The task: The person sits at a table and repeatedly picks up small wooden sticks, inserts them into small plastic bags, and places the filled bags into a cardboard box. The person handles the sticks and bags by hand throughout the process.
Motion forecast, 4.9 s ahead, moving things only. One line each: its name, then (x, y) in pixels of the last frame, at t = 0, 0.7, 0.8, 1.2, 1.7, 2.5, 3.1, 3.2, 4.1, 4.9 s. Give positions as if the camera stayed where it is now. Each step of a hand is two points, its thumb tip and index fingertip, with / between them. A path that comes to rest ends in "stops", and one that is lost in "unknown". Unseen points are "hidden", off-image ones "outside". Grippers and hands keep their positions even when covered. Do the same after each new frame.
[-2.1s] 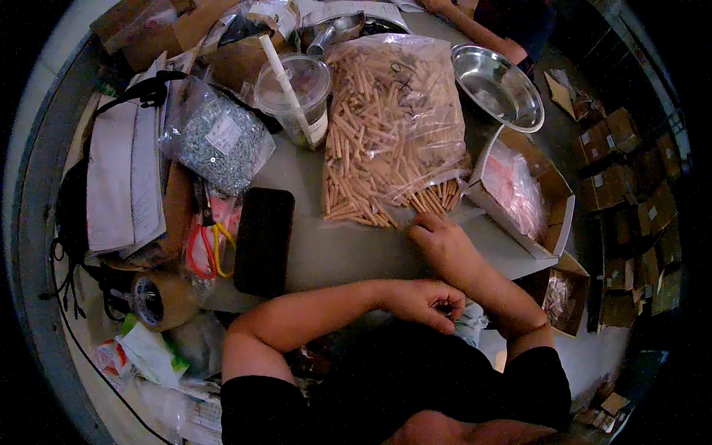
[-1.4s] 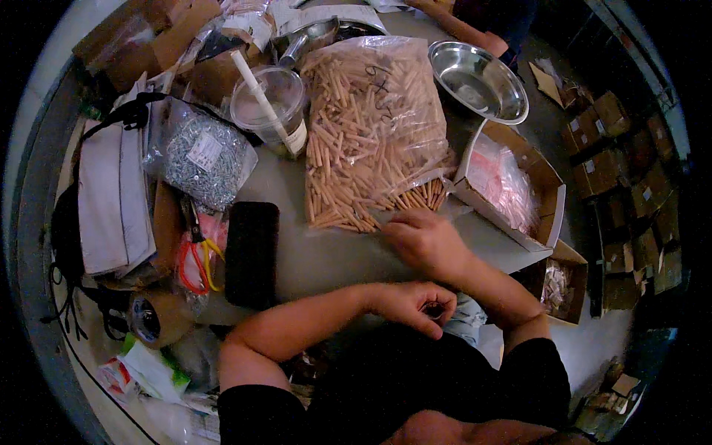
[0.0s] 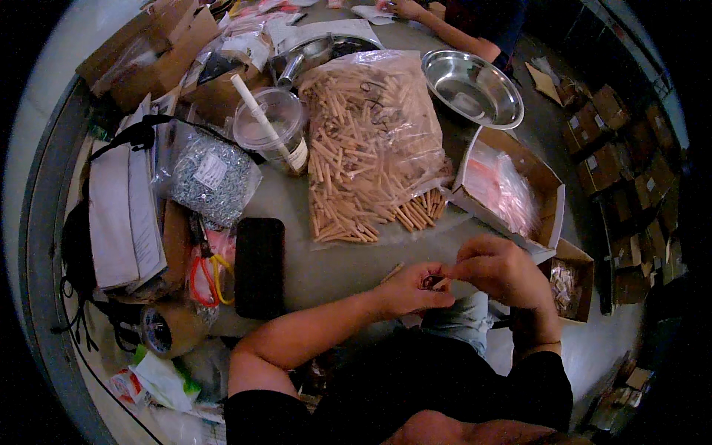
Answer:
small clear zip bag: (432, 283) (443, 280) (439, 280) (447, 289) hidden hidden hidden hidden hidden hidden
small clear zip bag: hidden hidden hidden hidden hidden hidden (430, 208) (362, 238) (364, 268) (402, 272)
pile of loose wooden sticks: (419, 210) (419, 210) (419, 210) (419, 210) (419, 210) (419, 210) (419, 210) (419, 210) (406, 212) (441, 230)
small bunch of wooden sticks: (435, 280) (442, 288) (443, 289) (447, 293) hidden hidden hidden hidden hidden hidden
left hand: (450, 306)/(444, 296) (438, 278)/(438, 268) (433, 275)/(432, 269) (434, 278)/(431, 276) (512, 214)/(508, 206) (508, 198)/(504, 194) (433, 183)/(430, 178) (360, 215)/(359, 215) (381, 271)/(370, 260) (405, 270)/(400, 263)
right hand: (467, 280)/(454, 272) (452, 283)/(455, 272) (447, 282)/(450, 273) (460, 292)/(462, 283) (563, 283)/(568, 284) (490, 289)/(498, 281) (446, 285)/(445, 275) (421, 278)/(416, 268) (364, 224)/(354, 186) (418, 271)/(424, 228)

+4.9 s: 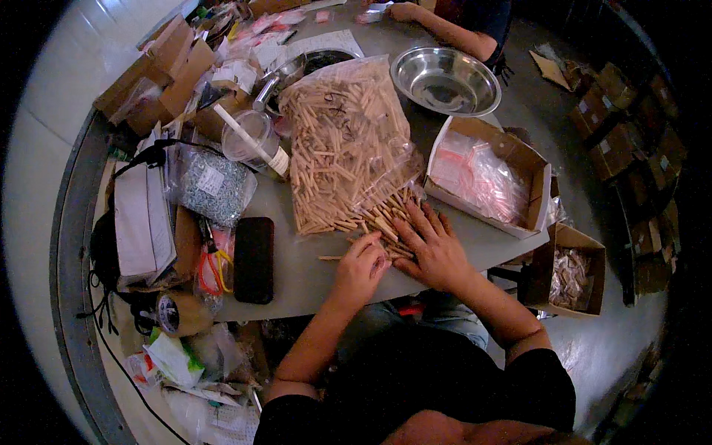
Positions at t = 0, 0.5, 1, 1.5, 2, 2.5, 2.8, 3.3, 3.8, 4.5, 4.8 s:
small clear zip bag: (383, 263) (386, 285) (375, 290) (355, 285) (386, 290) (387, 322) (410, 325) (432, 309) (424, 313) (417, 318) (414, 325)
small bunch of wooden sticks: hidden hidden hidden hidden (404, 263) (404, 263) (404, 263) (404, 263) (404, 263) (401, 268) (415, 287)
left hand: (386, 261)/(379, 254) (392, 284)/(385, 278) (382, 287)/(374, 283) (358, 283)/(349, 284) (392, 285)/(382, 284) (411, 329)/(399, 317) (427, 336)/(420, 320) (449, 318)/(439, 307) (443, 324)/(431, 313) (435, 327)/(427, 323) (430, 316)/(431, 306)
right hand: (400, 262)/(400, 220) (405, 267)/(408, 221) (392, 247)/(392, 236) (399, 248)/(404, 243) (584, 204)/(588, 199) (453, 273)/(444, 263) (444, 260)/(428, 252) (439, 258)/(429, 249) (579, 203)/(579, 195) (421, 275)/(414, 266) (433, 280)/(421, 276)

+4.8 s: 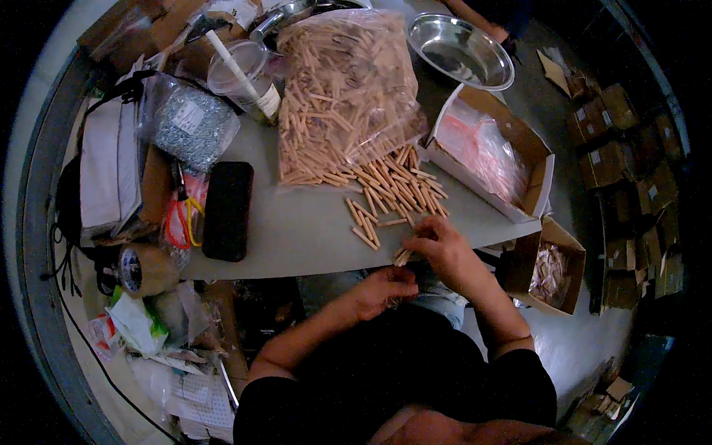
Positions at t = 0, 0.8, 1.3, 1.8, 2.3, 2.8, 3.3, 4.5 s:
small clear zip bag: (395, 298) (412, 293) (422, 291) (460, 296) hidden hidden hidden hidden
small clear zip bag: hidden hidden hidden hidden hidden (501, 163) (480, 136) (423, 280)
left hand: (413, 289)/(414, 279) (428, 307)/(428, 282) (438, 315)/(440, 275) (453, 292)/(455, 286) (502, 174)/(507, 166) (505, 160)/(501, 150) (484, 125)/(477, 124) (439, 288)/(433, 285)
right hand: (422, 252)/(410, 246) (427, 300)/(419, 289) (440, 309)/(441, 298) (464, 303)/(470, 294) (555, 273)/(561, 278) (520, 264)/(528, 262) (452, 238)/(459, 228) (444, 227)/(439, 214)

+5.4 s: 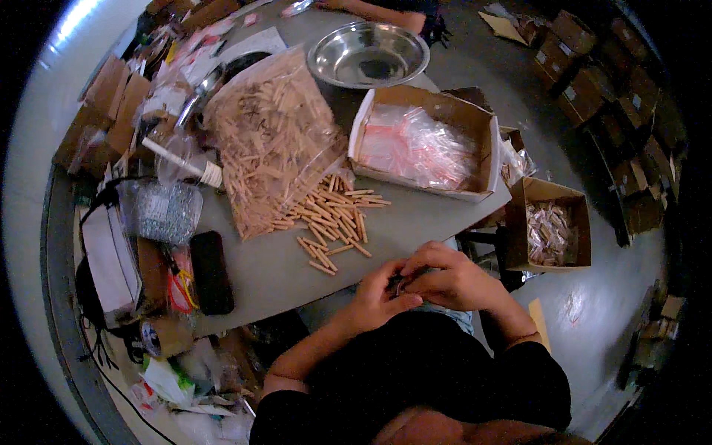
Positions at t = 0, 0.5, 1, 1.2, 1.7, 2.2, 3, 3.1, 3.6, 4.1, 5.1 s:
small clear zip bag: (397, 287) (428, 282) hidden hidden hidden hidden hidden hidden hidden hidden hidden
small clear zip bag: hidden hidden hidden (436, 159) (346, 189) (360, 312) (375, 301) (372, 300) (374, 308) (367, 298) (379, 282)
small bunch of wooden sticks: hidden hidden hidden hidden hidden (359, 247) (347, 260) (346, 259) (360, 278) (368, 297) (379, 289)
left hand: (417, 296)/(412, 271) (422, 275)/(421, 271) (430, 165)/(436, 160) (434, 157)/(433, 151) (346, 172)/(342, 180) (370, 322)/(362, 321) (391, 313)/(390, 301) (389, 309)/(388, 302) (379, 296)/(381, 291) (388, 307)/(387, 293) (375, 262)/(376, 269)
right hand: (418, 297)/(412, 290) (437, 282)/(441, 278) (555, 230)/(560, 234) (521, 235)/(529, 234) (392, 242)/(378, 230) (395, 243)/(388, 234) (365, 267)/(354, 256) (361, 263)/(349, 252) (379, 270)/(361, 266) (379, 296)/(360, 289) (389, 271)/(384, 270)

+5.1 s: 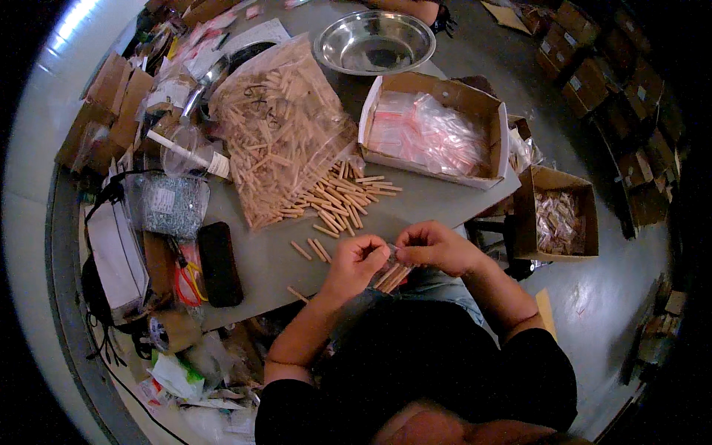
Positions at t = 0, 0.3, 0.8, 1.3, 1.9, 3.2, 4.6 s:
small clear zip bag: (390, 270) (389, 264) (464, 235) hidden hidden hidden hidden
small clear zip bag: hidden hidden hidden hidden (415, 110) (339, 318) (369, 294)
small bunch of wooden sticks: (390, 277) (390, 268) (463, 238) hidden hidden hidden hidden
left hand: (387, 250)/(387, 257) (387, 237)/(386, 244) (397, 219)/(400, 228) (457, 157)/(464, 150) (418, 103)/(418, 92) (356, 331)/(355, 317) (387, 310)/(390, 277)
right hand: (400, 259)/(396, 258) (398, 249)/(399, 255) (472, 228)/(470, 237) (520, 228)/(525, 228) (421, 266)/(423, 255) (322, 250)/(326, 225) (381, 302)/(370, 297)

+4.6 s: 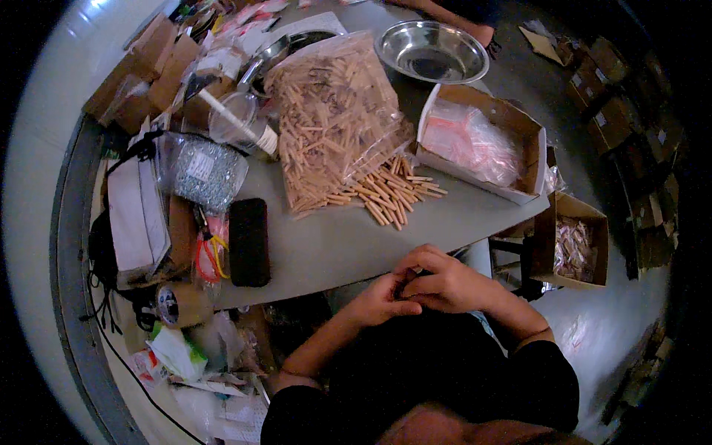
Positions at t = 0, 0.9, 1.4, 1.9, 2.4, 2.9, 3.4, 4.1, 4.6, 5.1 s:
small clear zip bag: (404, 289) (494, 235) hidden hidden hidden hidden hidden hidden hidden hidden
small clear zip bag: hidden hidden hidden hidden (490, 177) (437, 158) (343, 276) (387, 299) (389, 297) (393, 296)
small bunch of wooden sticks: hidden hidden hidden hidden hidden hidden (368, 210) (382, 237) stops
left hand: (419, 307)/(422, 277) (486, 229)/(484, 224) (468, 163)/(488, 160) (476, 147)/(473, 147) (479, 195)/(483, 187) (435, 146)/(438, 136) (348, 272)/(348, 273) (404, 310)/(401, 299) stops
right hand: (416, 298)/(407, 292) (515, 257)/(521, 253) (585, 246)/(589, 246) (500, 243)/(506, 234) (466, 251)/(470, 242) (448, 241)/(451, 233) (378, 224)/(382, 212) (400, 251)/(397, 234) (396, 248)/(394, 238) (390, 247)/(389, 234)

